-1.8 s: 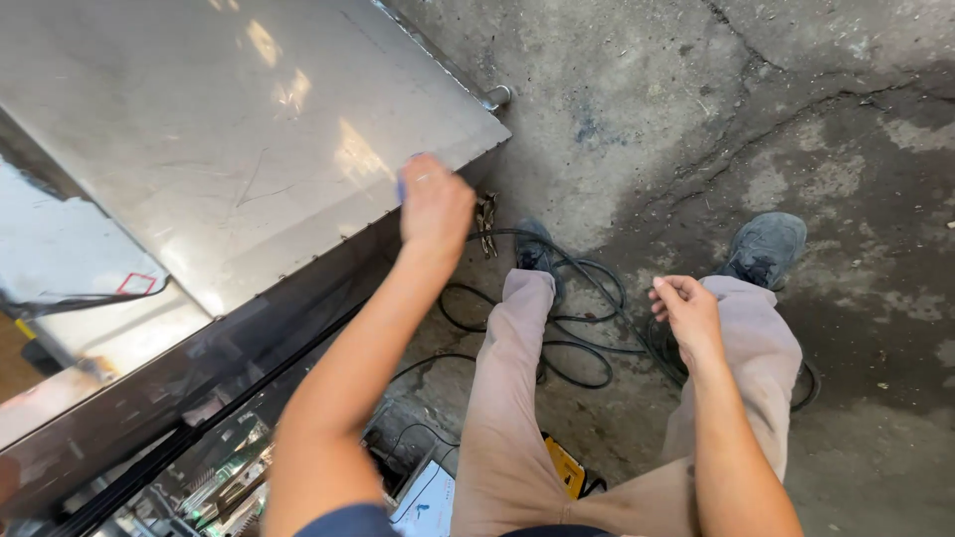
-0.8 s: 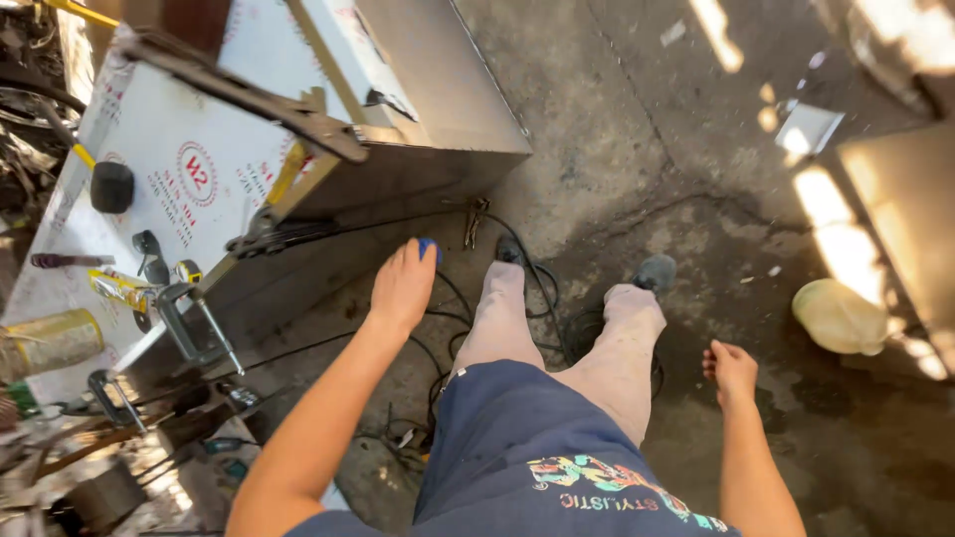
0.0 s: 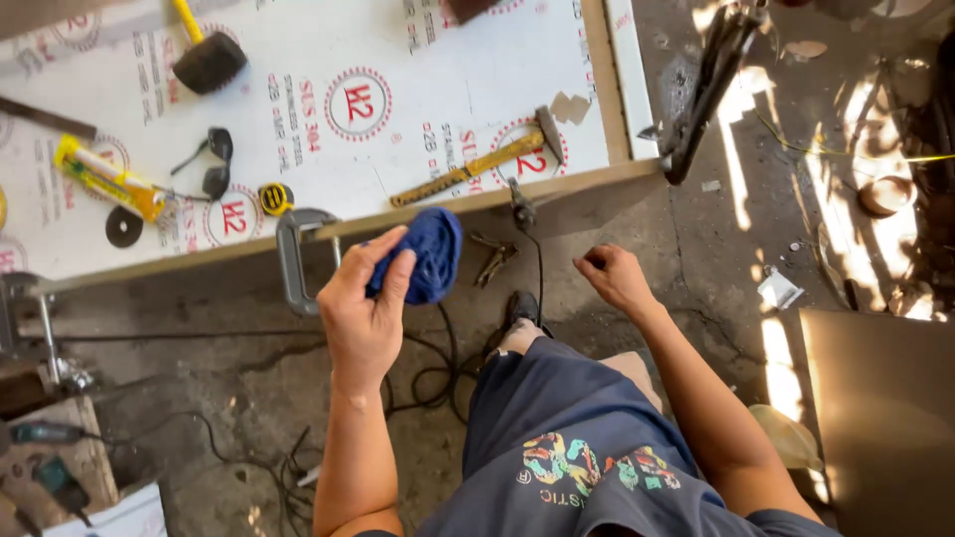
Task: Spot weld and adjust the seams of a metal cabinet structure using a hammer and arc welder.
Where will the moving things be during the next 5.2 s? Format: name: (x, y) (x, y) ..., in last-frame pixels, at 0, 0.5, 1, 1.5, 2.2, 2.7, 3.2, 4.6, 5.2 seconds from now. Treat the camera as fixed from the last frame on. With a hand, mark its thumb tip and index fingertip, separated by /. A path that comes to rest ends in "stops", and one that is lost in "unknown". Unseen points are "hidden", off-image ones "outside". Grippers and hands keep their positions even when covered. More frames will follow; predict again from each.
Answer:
blue cloth: (427, 257) (470, 118) outside stops
steel hammer with worn yellow handle: (489, 160) (489, 160) (507, 166) (556, 91) (910, 206) (814, 168) (810, 150) (799, 156) (815, 152)
left hand: (418, 251)/(408, 229) (444, 64)/(455, 83) (511, 179)/(497, 167) (540, 86)/(529, 82) (849, 249)/(838, 233) (769, 98)/(751, 46) (775, 85)/(748, 45) (784, 80)/(763, 41) (781, 81)/(761, 47)
right hand: (582, 260)/(589, 258) (602, 281)/(604, 278) (633, 322)/(635, 320) (661, 307)/(662, 305) (872, 234)/(858, 202) (791, 143)/(787, 154) (788, 126)/(784, 136) (787, 129)/(783, 141) (794, 129)/(796, 140)

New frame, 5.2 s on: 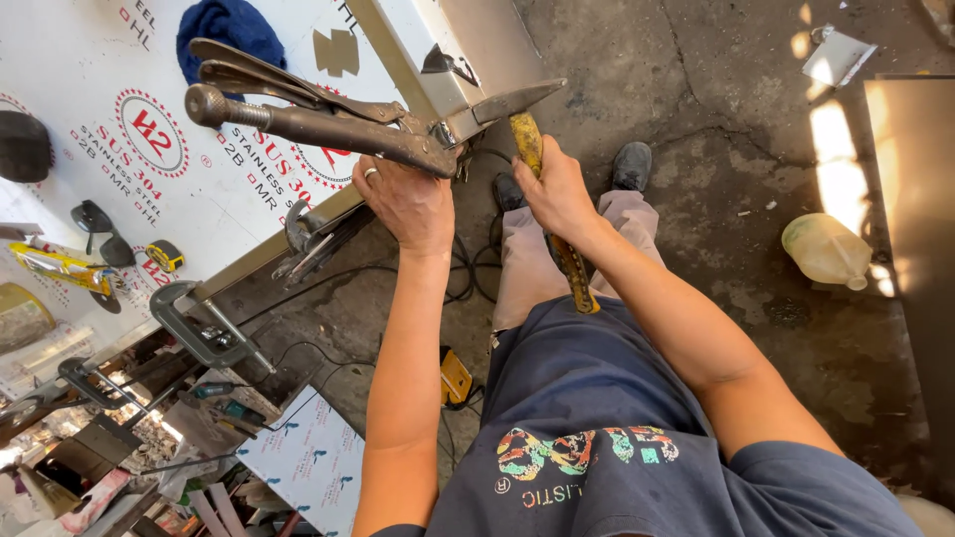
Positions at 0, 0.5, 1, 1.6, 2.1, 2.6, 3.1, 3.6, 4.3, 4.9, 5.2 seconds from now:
steel hammer with worn yellow handle: (542, 182) (550, 182) (534, 191) (545, 194) (535, 206) (552, 204) (568, 210) (630, 197) (383, 274) (378, 349) (391, 323)
welding electrode holder with rod: (310, 242) (310, 242) (310, 242) (310, 242) (310, 242) (310, 242) (310, 242) (310, 242) (310, 242) (324, 262) (488, 219)
left hand: (455, 143)/(402, 136) (445, 145)/(402, 134) (448, 144)/(407, 137) (448, 145)/(410, 140) (453, 145)/(416, 144) (468, 147)/(427, 147) (487, 152)/(425, 137) (514, 169)/(492, 159) (360, 266)/(367, 262) (367, 337)/(368, 327) (384, 302)/(385, 293)
right hand: (517, 159)/(534, 158) (523, 156)/(539, 158) (514, 170)/(529, 171) (519, 169)/(533, 169) (520, 173)/(532, 167) (524, 183)/(537, 176) (540, 184)/(556, 178) (605, 168)/(620, 170) (363, 227)/(359, 187) (319, 282)/(319, 260) (472, 254)/(467, 239)

